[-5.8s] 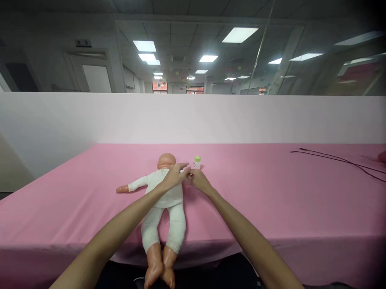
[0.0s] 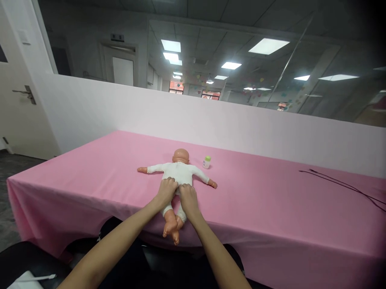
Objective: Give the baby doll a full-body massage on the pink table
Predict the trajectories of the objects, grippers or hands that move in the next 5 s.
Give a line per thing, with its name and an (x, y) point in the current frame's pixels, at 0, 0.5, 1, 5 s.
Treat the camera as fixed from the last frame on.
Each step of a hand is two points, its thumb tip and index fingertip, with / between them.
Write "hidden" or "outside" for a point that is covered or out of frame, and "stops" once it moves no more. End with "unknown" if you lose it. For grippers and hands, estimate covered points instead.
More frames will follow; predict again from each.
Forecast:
left hand: (180, 188)/(177, 190) (175, 165)/(175, 168) unknown
right hand: (182, 190)/(178, 192) (183, 169)/(182, 167) (183, 170)/(181, 170) (187, 170)/(184, 169)

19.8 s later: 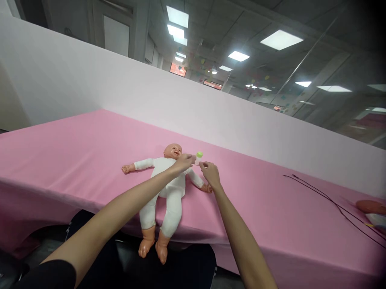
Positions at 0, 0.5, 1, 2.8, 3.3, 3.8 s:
left hand: (196, 155)/(196, 162) (196, 141)/(201, 152) (190, 144)/(201, 147) (174, 145)/(180, 150) (173, 142)/(176, 149) (176, 147)/(173, 146)
right hand: (201, 163)/(198, 167) (199, 160)/(199, 152) (189, 149)/(187, 140) (187, 150)/(187, 146) unknown

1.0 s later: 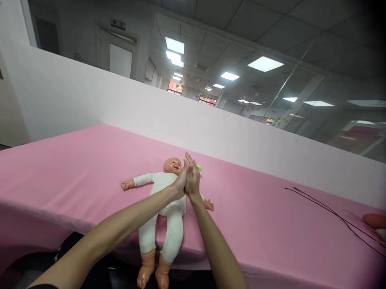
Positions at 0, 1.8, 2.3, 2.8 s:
left hand: (189, 159)/(200, 161) (174, 159)/(180, 164) (172, 155)/(174, 162) (175, 161)/(172, 159)

